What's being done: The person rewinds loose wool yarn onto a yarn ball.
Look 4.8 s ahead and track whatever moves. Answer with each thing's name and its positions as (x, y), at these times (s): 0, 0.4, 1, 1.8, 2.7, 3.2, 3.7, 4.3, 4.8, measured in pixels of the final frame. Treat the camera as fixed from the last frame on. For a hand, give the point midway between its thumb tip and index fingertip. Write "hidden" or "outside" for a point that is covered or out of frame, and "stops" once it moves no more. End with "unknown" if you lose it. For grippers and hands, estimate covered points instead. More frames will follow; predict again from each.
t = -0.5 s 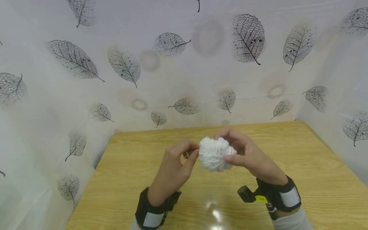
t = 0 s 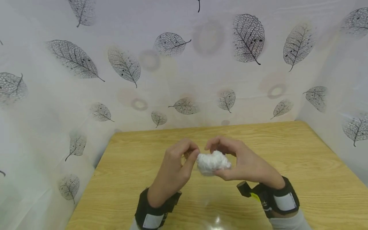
white yarn ball: (213, 163) (213, 157) (214, 143) (226, 130) (220, 148) (210, 168) (213, 149) (210, 142) (208, 142)
left hand: (198, 154) (199, 153) (201, 155) (213, 168) (203, 156) (196, 152) (199, 153) (203, 156) (199, 156)
right hand: (210, 162) (209, 159) (212, 144) (226, 127) (220, 143) (208, 165) (211, 152) (208, 145) (209, 143)

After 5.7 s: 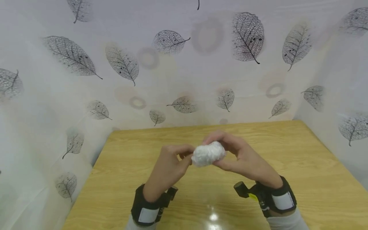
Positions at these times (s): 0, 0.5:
white yarn ball: (208, 154) (202, 165)
right hand: (209, 154) (201, 167)

